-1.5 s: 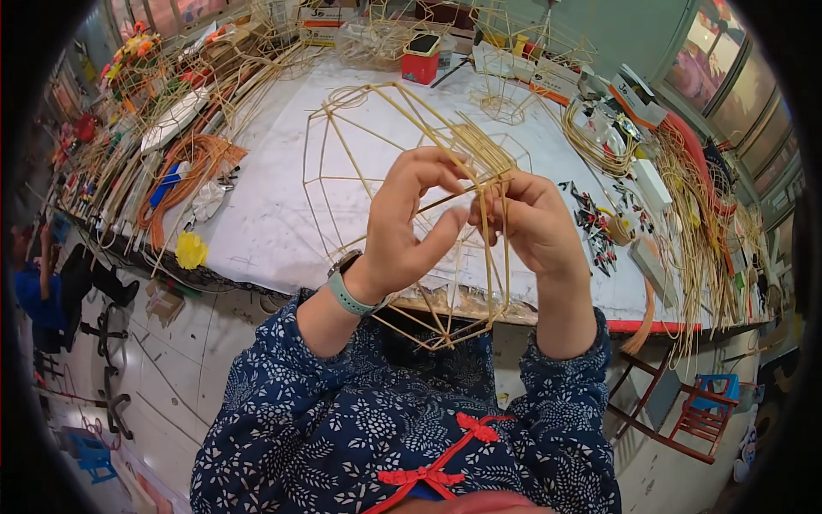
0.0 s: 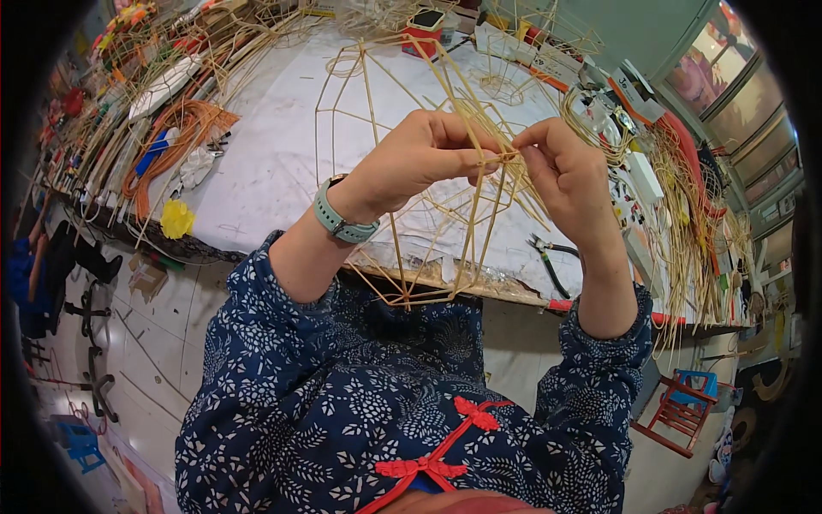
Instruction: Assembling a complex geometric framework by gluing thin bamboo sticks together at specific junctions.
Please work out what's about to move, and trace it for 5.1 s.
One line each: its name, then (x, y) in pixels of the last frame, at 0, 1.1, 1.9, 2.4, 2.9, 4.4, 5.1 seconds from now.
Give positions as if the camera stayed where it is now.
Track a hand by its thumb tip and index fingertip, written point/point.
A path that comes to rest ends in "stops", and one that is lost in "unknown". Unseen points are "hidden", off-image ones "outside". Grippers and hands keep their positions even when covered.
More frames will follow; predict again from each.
large bamboo stick framework: (417, 173) (404, 162) (380, 165) (390, 146) (398, 157) (405, 174) (407, 167)
left hand: (491, 162)/(497, 160) (460, 108)/(464, 117) (447, 126)/(441, 119) (447, 172)/(445, 165) (470, 158)/(478, 143) (497, 219)/(503, 215) (496, 201)/(500, 202)
right hand: (528, 151)/(525, 146) (464, 95)/(464, 95) (476, 152)/(466, 141) (474, 139)/(453, 140) (485, 173)/(473, 174) (529, 203)/(529, 201) (511, 180)/(511, 170)

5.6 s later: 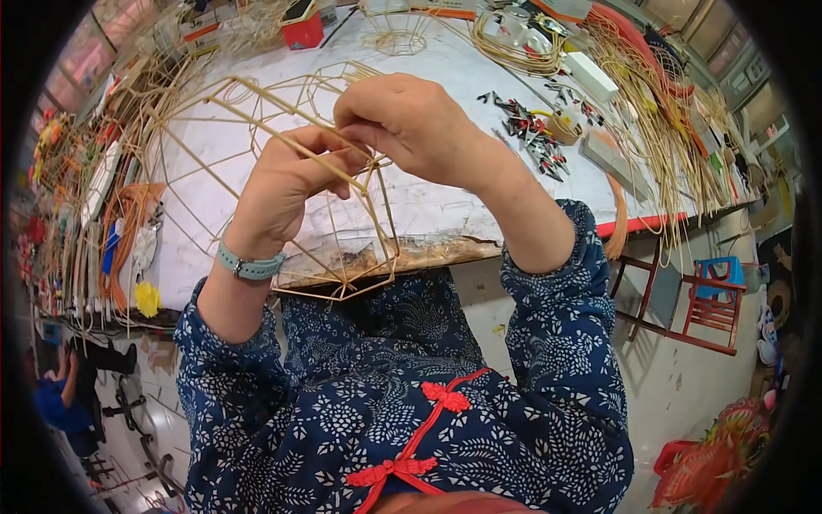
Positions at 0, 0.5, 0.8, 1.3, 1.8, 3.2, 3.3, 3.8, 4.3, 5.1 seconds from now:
large bamboo stick framework: (272, 173) (259, 132) (263, 141) (257, 147) (284, 159) (287, 164) (287, 163) (284, 158) (275, 134) (294, 157)
small white glue bottle: hidden hidden (565, 114) (570, 119) (441, 227) (428, 207) (426, 206) (485, 160) (584, 117) (464, 196)
left hand: (355, 154)/(359, 155) (343, 145)/(342, 143) (340, 162)/(334, 163) (351, 160)/(346, 159) (380, 162)/(377, 159) (377, 161)/(376, 159) (376, 161)/(376, 158) (374, 159)/(372, 156) (352, 160)/(349, 158) (392, 157)/(390, 155)
right hand: (356, 131)/(350, 117) (502, 206)/(507, 184) (526, 150)/(530, 142) (570, 104)/(580, 108) (447, 231)/(455, 194) unknown

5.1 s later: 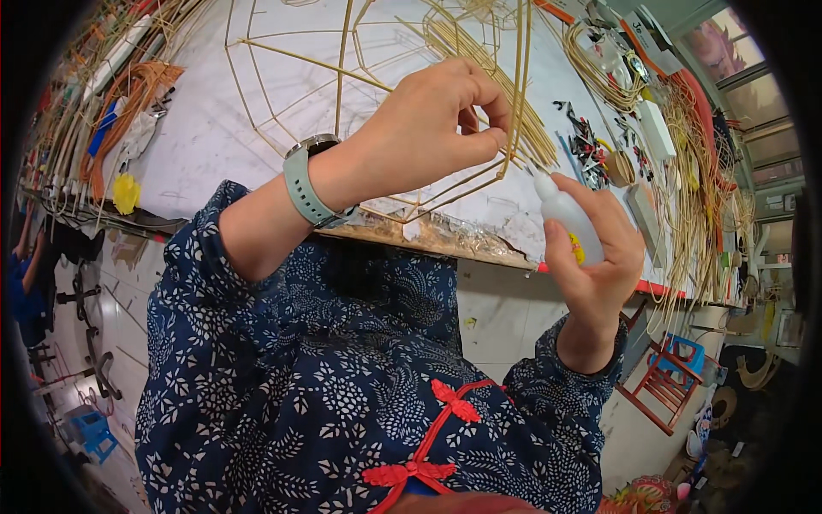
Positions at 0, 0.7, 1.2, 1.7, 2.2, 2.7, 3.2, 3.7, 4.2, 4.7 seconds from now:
large bamboo stick framework: (375, 84) (378, 79) (400, 51) (348, 63) (357, 59) (276, 74) (313, 107) (304, 87) (338, 87) (340, 90)
small white glue bottle: (569, 225) (657, 165) (639, 166) (637, 167) hidden hidden hidden hidden hidden hidden
left hand: (496, 138)/(493, 134) (487, 124)/(482, 116) (487, 54)/(491, 44) (288, 49)/(297, 13) (260, 107)/(276, 97) (360, 155)/(366, 134) (434, 155)/(453, 159) (424, 128)/(435, 135) (462, 153)/(463, 147) (471, 159)/(480, 167)
right hand: (555, 224)/(563, 182) (656, 164)/(667, 149) (633, 164)/(645, 160) (634, 172)/(647, 170) (549, 256)/(561, 242) (481, 233)/(482, 216) (480, 158)/(474, 141) (479, 163)/(478, 144) (494, 174)/(498, 164) (510, 171)/(506, 173)

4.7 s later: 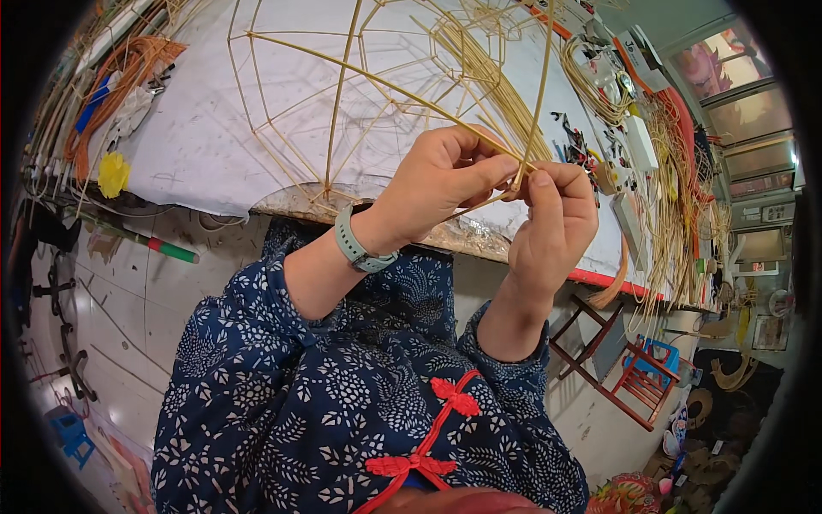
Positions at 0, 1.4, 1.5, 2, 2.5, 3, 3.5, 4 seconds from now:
large bamboo stick framework: (385, 77) (372, 57) (372, 54) (367, 53) (377, 51) (414, 48) (405, 50) (316, 36)
left hand: (509, 158)/(512, 166) (512, 109)/(507, 135) (511, 110)/(505, 135) (506, 110)/(500, 134) (507, 115)/(501, 140) (439, 76)/(450, 88) (385, 65)/(415, 75) (313, 160)/(319, 126)
right hand: (542, 172)/(537, 174) (545, 138)/(533, 135) (546, 138)/(533, 134) (544, 138)/(532, 133) (541, 142)/(529, 136) (586, 252)/(586, 247) (614, 294)/(615, 293) (513, 325)/(515, 322)

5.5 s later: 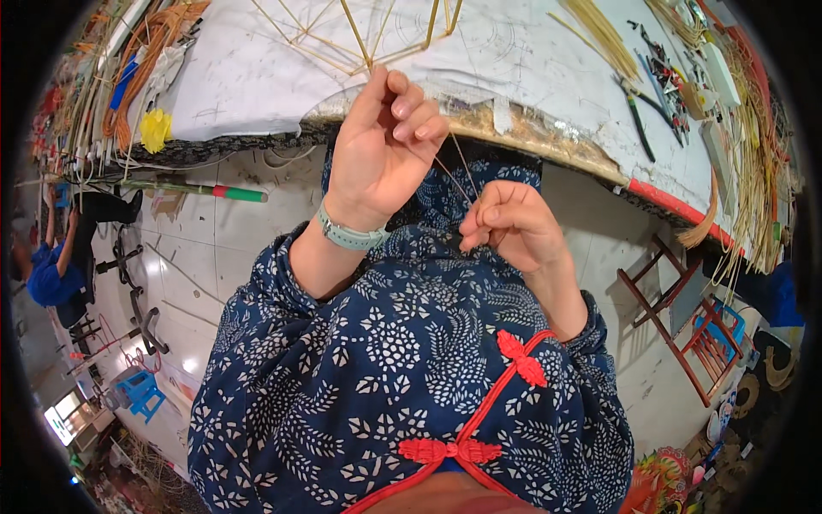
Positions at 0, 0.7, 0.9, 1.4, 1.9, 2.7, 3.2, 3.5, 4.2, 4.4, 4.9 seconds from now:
large bamboo stick framework: (360, 19) (360, 19) (360, 19) outside outside outside outside outside outside outside outside
thin orange binding thread: (460, 173) hidden hidden hidden hidden hidden hidden (525, 43) (533, 10) (521, 4) (497, 38)
left hand: (376, 71)/(394, 93) (536, 162)/(542, 153) (520, 64)/(524, 58) outside (597, 6)/outside (538, 28)/(539, 7) (512, 53)/(509, 33) (507, 31)/(513, 20) (478, 1)/outside outside (441, 61)/(460, 52)
right hand: (493, 215)/(492, 218) (568, 184)/(575, 117) (532, 96)/(528, 54) (601, 24)/(600, 30) (624, 41)/(620, 38) (594, 54)/(581, 59) (554, 61)/(542, 56) (531, 65)/(523, 60) (547, 26)/(548, 21) (535, 22)/(531, 24) (541, 35)/(571, 23)

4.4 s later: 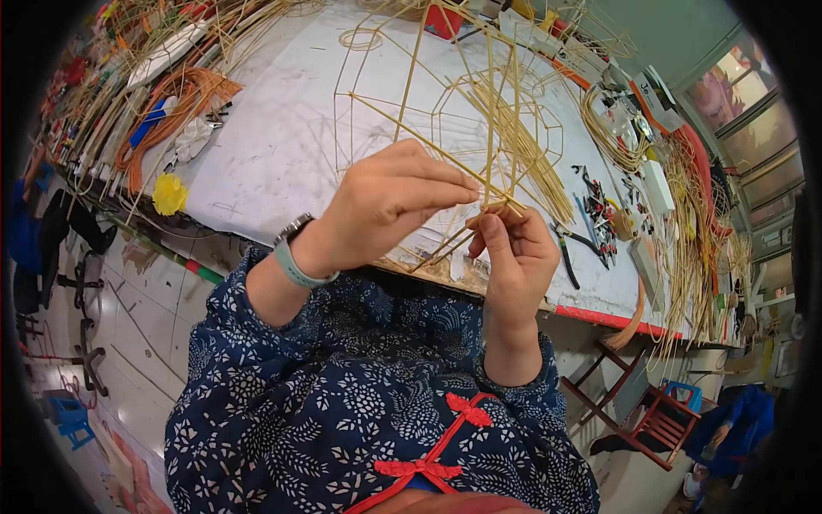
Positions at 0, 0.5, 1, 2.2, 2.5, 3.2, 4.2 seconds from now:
large bamboo stick framework: (430, 131) (427, 132) (426, 133) (448, 146) (457, 160) (464, 160) (470, 154)
thin orange binding thread: (483, 206) (463, 228) (459, 214) (555, 227) (589, 229) (578, 193) (566, 303)
left hand: (446, 201)/(464, 191) (428, 241)/(440, 238) (423, 214)/(435, 194) (531, 222)/(537, 209) (552, 234)/(556, 227) (559, 244)/(561, 241) (576, 196)/(582, 186)
right hand: (489, 216)/(486, 214) (491, 224)/(512, 215) (484, 225)/(499, 215) (573, 228)/(572, 217) (619, 209)/(607, 196) (590, 167)/(576, 167) (578, 251)/(577, 239)

